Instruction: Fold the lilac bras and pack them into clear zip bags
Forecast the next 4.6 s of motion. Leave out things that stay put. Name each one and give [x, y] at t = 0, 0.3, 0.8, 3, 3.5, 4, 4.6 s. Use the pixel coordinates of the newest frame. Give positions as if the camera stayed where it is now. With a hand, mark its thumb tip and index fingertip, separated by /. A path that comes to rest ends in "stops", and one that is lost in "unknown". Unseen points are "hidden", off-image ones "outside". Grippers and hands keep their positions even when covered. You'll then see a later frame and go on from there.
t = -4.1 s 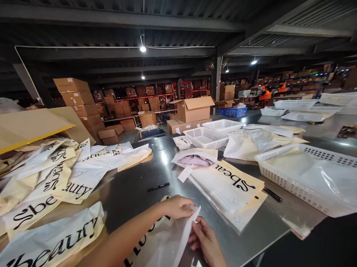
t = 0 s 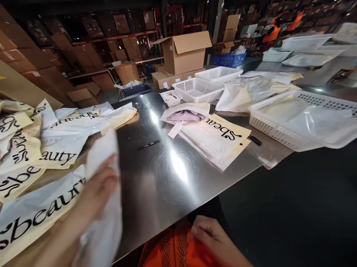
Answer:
sbeauty zip bag: [103, 200] [139, 198] [137, 199] [86, 188] [147, 176] [129, 185] [116, 193]
lilac bra: hidden hidden hidden hidden hidden [175, 159] [155, 183]
left hand: [115, 176]/[118, 183] [164, 199]/[165, 199] [159, 197]/[161, 195] [118, 95]/[115, 97] [127, 155]/[129, 159] [121, 170]/[122, 167] [111, 170]/[112, 173]
right hand: [191, 223]/[193, 243] [186, 208]/[186, 222] [166, 187]/[169, 185] unknown

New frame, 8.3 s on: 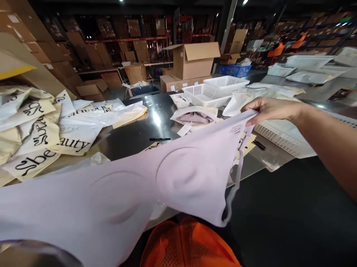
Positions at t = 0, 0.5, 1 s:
lilac bra: [148, 189] [160, 170] [155, 171]
right hand: [245, 127]/[250, 123] [213, 132]/[219, 137] [189, 132]/[189, 130]

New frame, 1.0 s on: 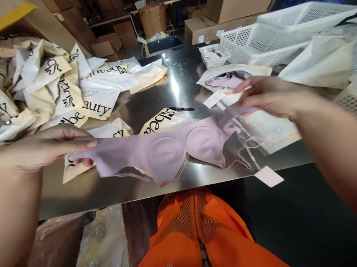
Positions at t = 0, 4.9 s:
sbeauty zip bag: [165, 122] [180, 150]
lilac bra: [178, 148] [214, 197]
left hand: [100, 144]/[91, 155] [195, 172]/[203, 153]
right hand: [228, 102]/[228, 98] [208, 155]/[200, 154]

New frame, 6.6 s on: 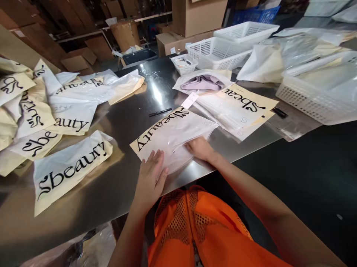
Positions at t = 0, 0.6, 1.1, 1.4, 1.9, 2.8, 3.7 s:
sbeauty zip bag: [172, 139] [166, 144] [163, 143] [165, 146] [171, 152] [175, 165] [164, 145]
left hand: [163, 168]/[161, 153] [140, 177]/[141, 181] [178, 167]/[182, 168] [173, 160]/[172, 178] [203, 174]/[201, 196] [105, 185]/[108, 202] [146, 131]/[145, 124]
right hand: [188, 144]/[183, 141] [215, 141]/[213, 144] [202, 153]/[207, 168] [200, 163]/[204, 180] [201, 176]/[213, 195] [221, 171]/[222, 156] [186, 136]/[185, 137]

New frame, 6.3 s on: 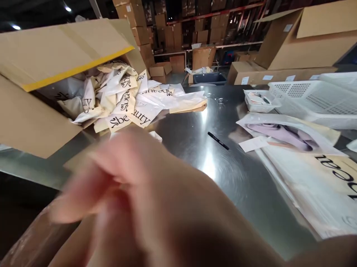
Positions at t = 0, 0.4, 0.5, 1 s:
sbeauty zip bag: [153, 136] [137, 155] [140, 151] [180, 171]

